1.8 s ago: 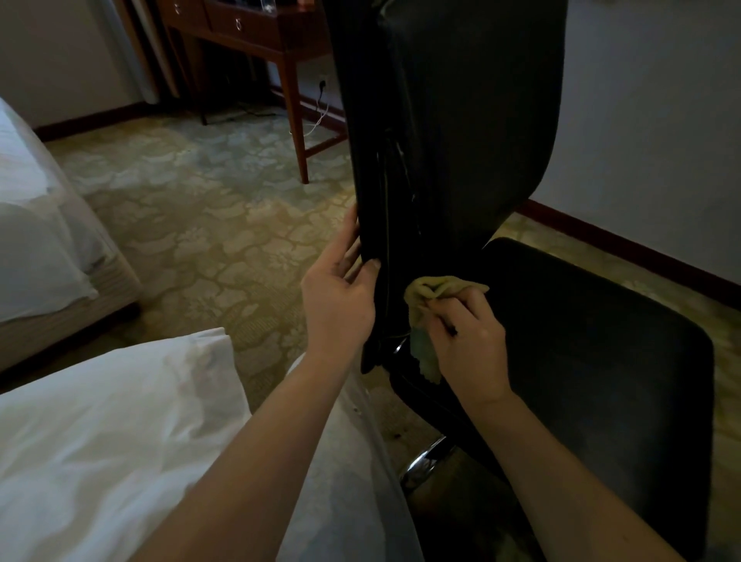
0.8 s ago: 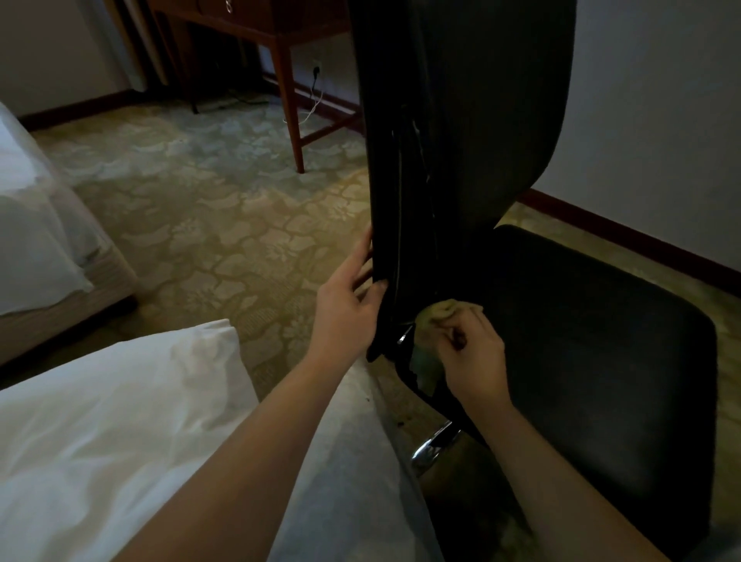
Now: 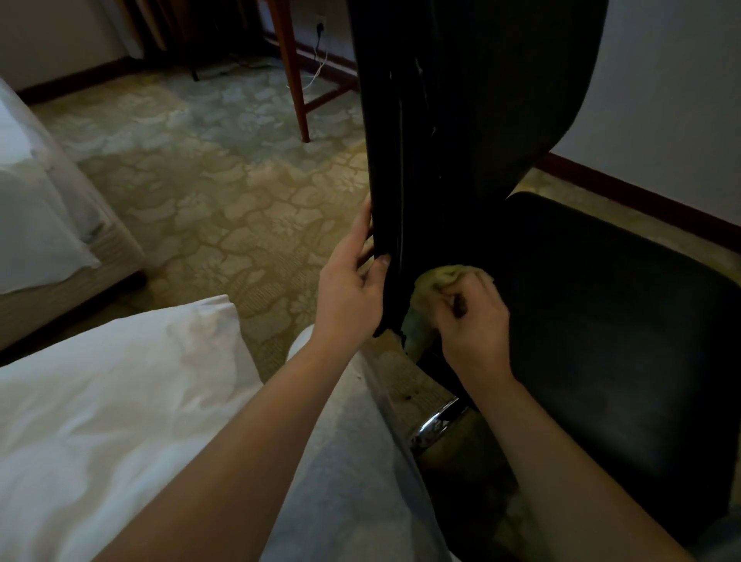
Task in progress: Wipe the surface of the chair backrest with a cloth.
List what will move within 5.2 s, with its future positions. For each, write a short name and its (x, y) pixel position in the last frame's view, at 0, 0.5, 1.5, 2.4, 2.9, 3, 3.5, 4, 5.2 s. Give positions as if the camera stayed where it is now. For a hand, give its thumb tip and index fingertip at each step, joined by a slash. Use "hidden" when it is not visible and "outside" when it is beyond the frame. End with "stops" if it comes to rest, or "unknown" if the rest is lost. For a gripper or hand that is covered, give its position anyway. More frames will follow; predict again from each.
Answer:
olive green cloth: (428, 290) (437, 282) (411, 301) (452, 93) (408, 66) (414, 68) (445, 76) (421, 105) (432, 144)
black leather swivel chair: (492, 180) (491, 180) (483, 203) (506, 171) (517, 128) (519, 119) (519, 129) (522, 102) (516, 115)
left hand: (379, 258)/(366, 196) (379, 257)/(364, 199) (381, 260)/(360, 202) (363, 86)/(365, 38) unknown
right hand: (435, 297)/(440, 299) (444, 290)/(451, 299) (413, 312)/(419, 315) (465, 111)/(466, 67) (419, 116)/(407, 76) unknown

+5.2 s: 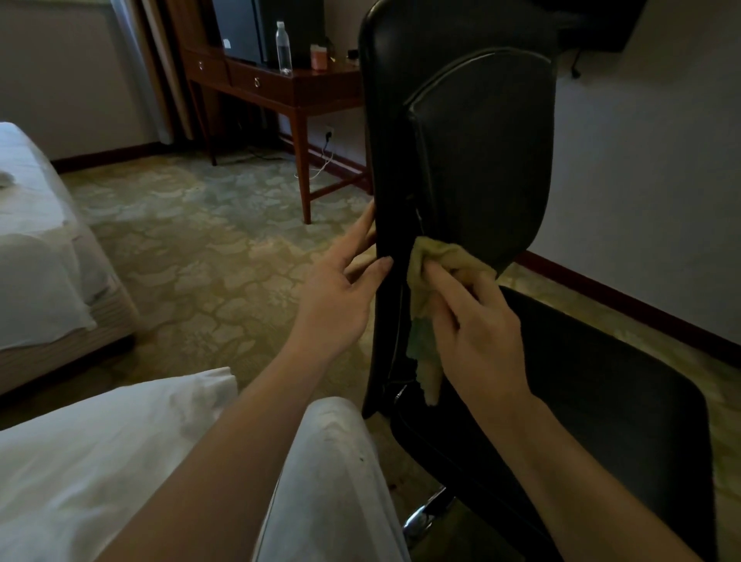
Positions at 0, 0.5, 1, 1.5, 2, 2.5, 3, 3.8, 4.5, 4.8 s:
olive green cloth: (426, 264) (403, 302) (400, 279) (417, 298) (390, 319) (395, 298) (404, 333) (402, 344) (390, 336) (400, 334)
black leather swivel chair: (486, 253) (474, 259) (477, 259) (475, 264) stops
left hand: (382, 259)/(376, 197) (379, 266)/(371, 203) (374, 267)/(368, 207) (378, 266)/(370, 207) (375, 268)/(367, 208) (378, 277)/(368, 210) (380, 281)/(368, 212) (385, 280)/(373, 202) (380, 288)/(372, 213) (382, 290)/(366, 217)
right hand: (433, 296)/(429, 261) (408, 331)/(407, 296) (401, 305)/(405, 261) (424, 325)/(431, 285) (395, 338)/(399, 308) (401, 315)/(405, 273) (409, 360)/(415, 325) (406, 370)/(412, 336) (389, 364)/(394, 331) (403, 360)/(417, 321)

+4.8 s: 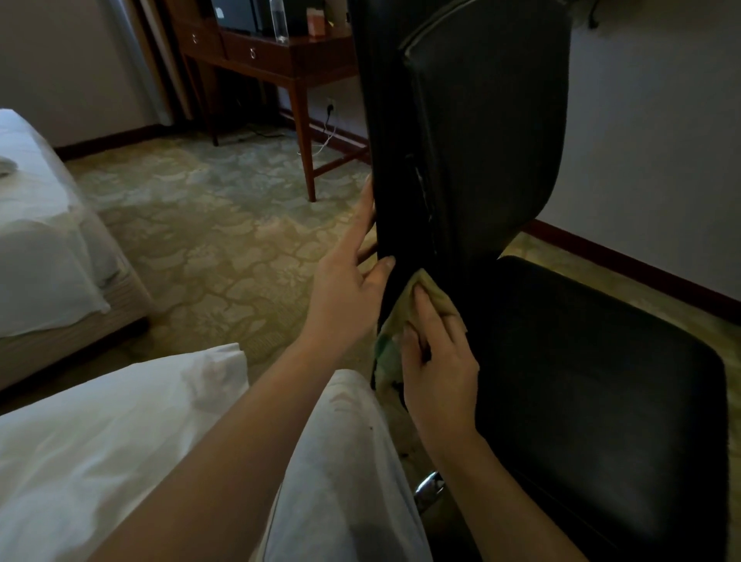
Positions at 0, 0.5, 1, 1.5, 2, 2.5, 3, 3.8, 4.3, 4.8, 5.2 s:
olive green cloth: (404, 304) (392, 327) (399, 292) (392, 328) (396, 298) (411, 345) (434, 285) (437, 354) (431, 324) (437, 355) (425, 370)
black leather swivel chair: (480, 232) (478, 229) (476, 231) (477, 231) (476, 235) (476, 235) (478, 234) (476, 241) (475, 243) stops
left hand: (385, 258)/(365, 180) (384, 275)/(363, 186) (384, 262)/(362, 186) (384, 260)/(363, 187) (383, 271)/(374, 211) (384, 272)/(372, 216) stops
right hand: (408, 330)/(422, 290) (395, 348)/(397, 318) (393, 324)/(409, 283) (392, 354)/(400, 322) (392, 328)/(402, 287) (415, 377)/(411, 343) (433, 312)/(438, 274) (423, 378)/(400, 341) (430, 377)/(407, 324) (418, 377)/(401, 343) (428, 371)/(410, 327)

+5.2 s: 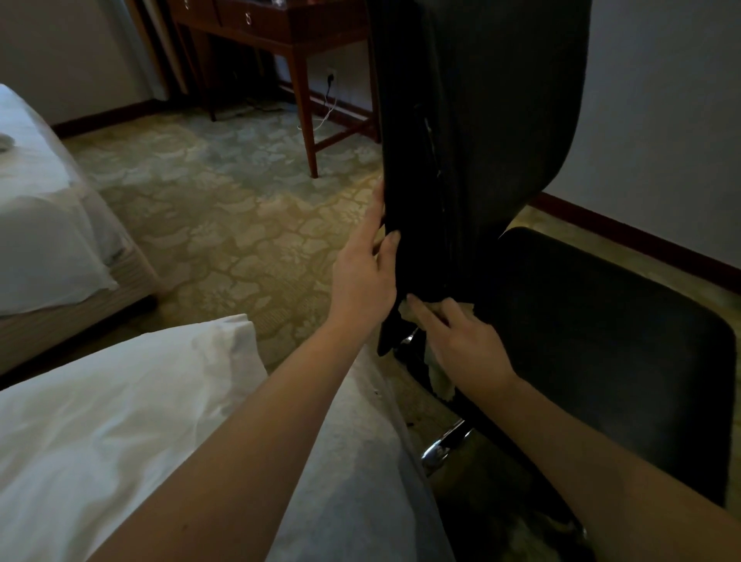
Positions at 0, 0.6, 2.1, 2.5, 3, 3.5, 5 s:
olive green cloth: (433, 336) (413, 321) outside outside outside outside outside
black leather swivel chair: (489, 209) (487, 208) (492, 106) (481, 110) (485, 97) (485, 99) (489, 109)
left hand: (393, 233)/(379, 179) (395, 233)/(381, 178) outside outside outside outside outside
right hand: (435, 337)/(418, 294) (417, 336)/(407, 321) outside outside outside outside outside

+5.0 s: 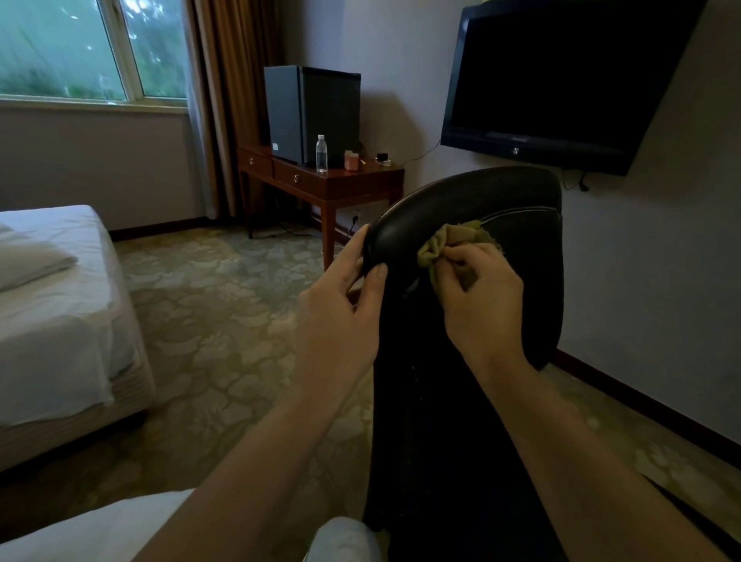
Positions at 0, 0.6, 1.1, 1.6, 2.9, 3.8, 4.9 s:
olive green cloth: (447, 241) (451, 237) (451, 235) (432, 244) (454, 229) (472, 221) (473, 218)
black leather swivel chair: (461, 392) (464, 387) (466, 382) (465, 381) (484, 365) (482, 365) (482, 377)
left hand: (379, 268)/(362, 219) (378, 269)/(365, 222) (387, 303)/(367, 223) (387, 300)/(360, 226) (389, 269)/(377, 213) (385, 271)/(370, 215) (383, 281)/(366, 224)
right hand: (439, 260)/(429, 255) (443, 254)/(433, 247) (443, 251)/(434, 245) (426, 264)/(419, 259) (441, 255)/(431, 246) (457, 240)/(450, 240) (464, 236)/(456, 237)

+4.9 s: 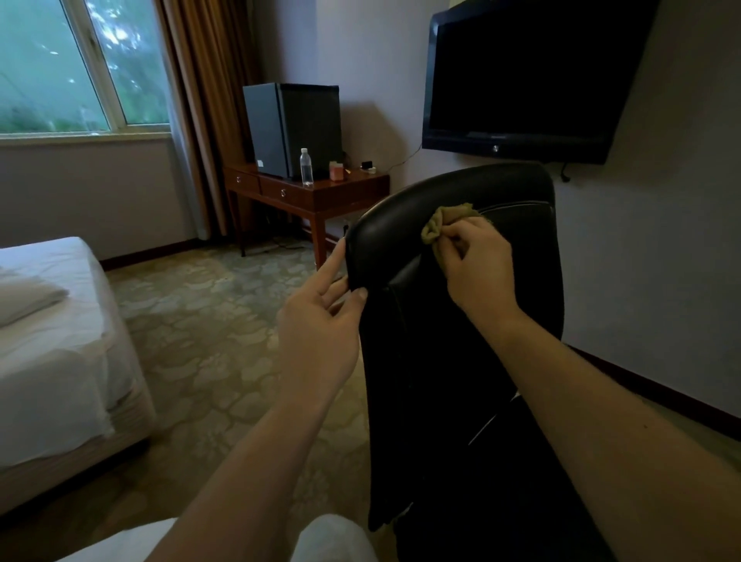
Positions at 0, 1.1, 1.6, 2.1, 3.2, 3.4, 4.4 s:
olive green cloth: (446, 220) (447, 221) (487, 204) (522, 218) outside outside outside
black leather swivel chair: (463, 377) (464, 358) (474, 333) (521, 315) outside outside outside
left hand: (360, 290)/(338, 235) (364, 279)/(343, 229) (378, 253)/(362, 209) (445, 251)/(410, 191) (731, 287)/(728, 239) outside outside
right hand: (439, 239)/(432, 240) (437, 237)/(433, 240) (479, 208)/(473, 214) (523, 234)/(515, 230) outside outside outside

